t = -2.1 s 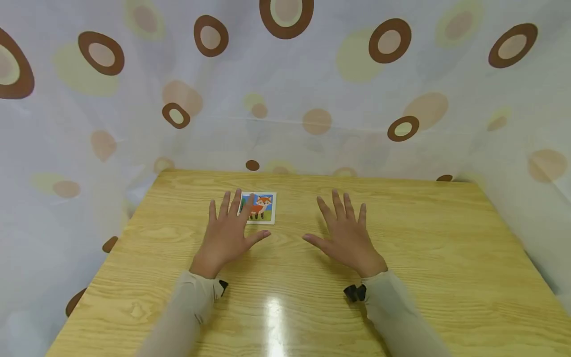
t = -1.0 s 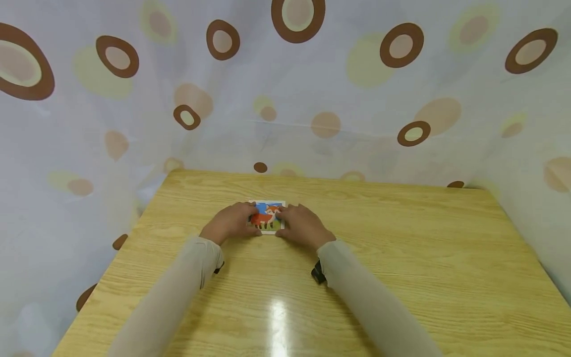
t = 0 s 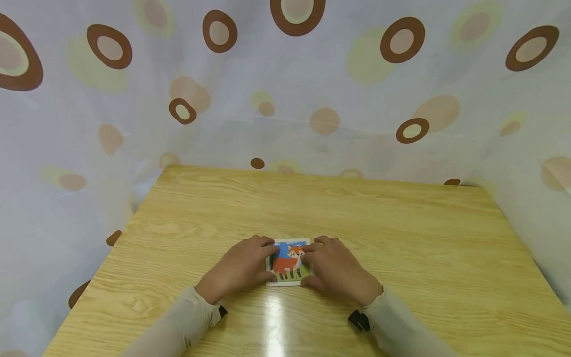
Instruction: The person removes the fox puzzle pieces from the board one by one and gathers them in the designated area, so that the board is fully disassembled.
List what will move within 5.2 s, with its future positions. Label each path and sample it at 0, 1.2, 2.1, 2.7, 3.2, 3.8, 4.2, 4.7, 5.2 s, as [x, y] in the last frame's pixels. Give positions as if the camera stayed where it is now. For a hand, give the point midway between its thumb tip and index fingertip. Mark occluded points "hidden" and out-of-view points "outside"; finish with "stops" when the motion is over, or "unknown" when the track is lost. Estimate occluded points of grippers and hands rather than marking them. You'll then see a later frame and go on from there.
blue and green corner puzzle piece: [278, 249] [271, 248] [287, 212] stops
blue sky and fox ear puzzle piece: [289, 249] [289, 249] [289, 249] [289, 249] [289, 249] [274, 248] [276, 246] [275, 252] [277, 253]
left hand: [284, 263] [278, 267] [275, 268] stops
right hand: [308, 268] [283, 246] [295, 208] [296, 207] [288, 240] [290, 248] stops

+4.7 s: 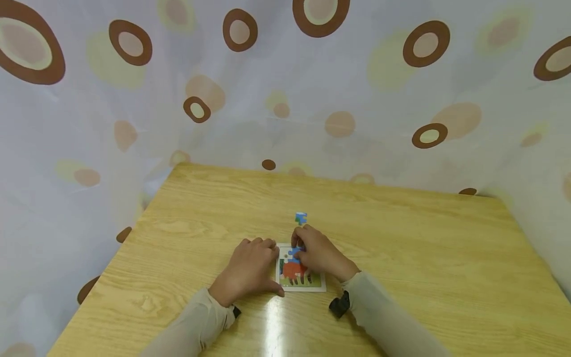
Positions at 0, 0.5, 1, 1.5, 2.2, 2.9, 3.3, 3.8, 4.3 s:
blue sky and fox ear puzzle piece: [295, 252] [296, 254] [298, 247] [321, 221] stops
left hand: [285, 274] [287, 273] [287, 273] [287, 272] [287, 272] [287, 272] [294, 266] [302, 271] [302, 271]
right hand: [300, 247] [304, 250] [306, 246] [329, 217] [328, 213] [320, 251] stops

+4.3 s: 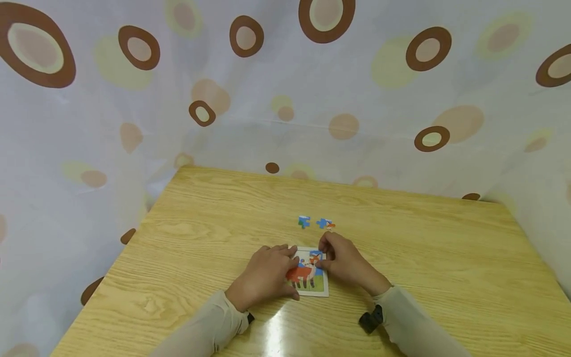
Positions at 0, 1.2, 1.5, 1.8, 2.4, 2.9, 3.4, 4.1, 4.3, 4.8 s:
white fox puzzle board: [304, 272] [304, 272] [303, 273] [309, 285] stops
fox face corner puzzle piece: [316, 256] [348, 226] stops
dark green and orange puzzle piece: [294, 273] [294, 273] [294, 273] [294, 273] [294, 273] [298, 280] [299, 282] [307, 245] [304, 238] [303, 238]
left hand: [305, 275] [305, 275] [303, 277] [306, 289] [311, 282] [301, 281] stops
right hand: [323, 253] [353, 220] [352, 222] [355, 220] [326, 251] [309, 272] [312, 275] [318, 241] [315, 233] [313, 236]

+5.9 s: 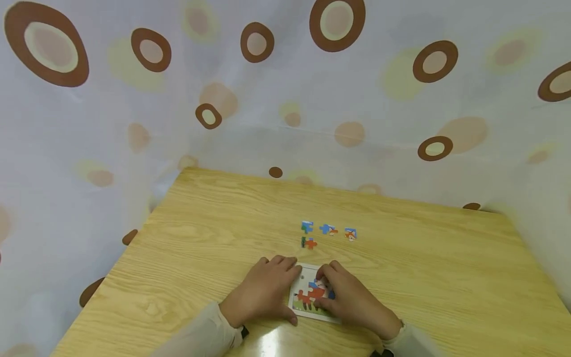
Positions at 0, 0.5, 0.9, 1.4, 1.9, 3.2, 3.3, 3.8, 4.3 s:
orange and blue fox body puzzle piece: [316, 290] [316, 289] [317, 290] [317, 289] [319, 286] [329, 244] stops
left hand: [306, 291] [316, 327] [316, 329] [316, 328] [315, 327] [314, 324] [314, 324] [313, 323] [316, 320]
right hand: [319, 287] [324, 286] [323, 285] [324, 281] [328, 275] [334, 245] [335, 244] [337, 244] [337, 276]

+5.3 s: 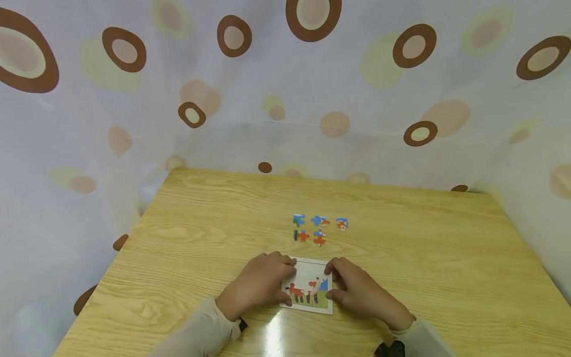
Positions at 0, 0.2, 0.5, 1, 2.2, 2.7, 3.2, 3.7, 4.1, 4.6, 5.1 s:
blue and white fox chest puzzle piece: [321, 285] [321, 285] [322, 285] [322, 286] [340, 238] stops
right hand: [330, 282] [330, 284] [330, 281] [326, 282] [347, 235] [350, 240] [340, 244] [305, 285] [306, 292] [309, 295] [312, 286]

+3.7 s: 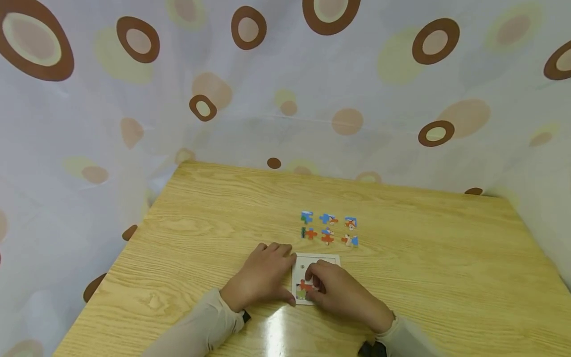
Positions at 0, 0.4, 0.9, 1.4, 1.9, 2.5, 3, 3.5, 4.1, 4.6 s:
white fox puzzle board: [316, 279] [316, 280] [318, 287] [319, 292] stops
green and orange hind leg puzzle piece: [302, 290] [303, 291] [305, 299] [309, 298] [309, 251] stops
left hand: [301, 276] [302, 277] [304, 283] [304, 286] [304, 286] [304, 286] [304, 286] [304, 286] [307, 299] [309, 300]
right hand: [312, 283] [312, 291] [316, 294] [319, 286] [318, 245] [316, 248] [320, 291] [321, 304] [326, 309] [325, 309]

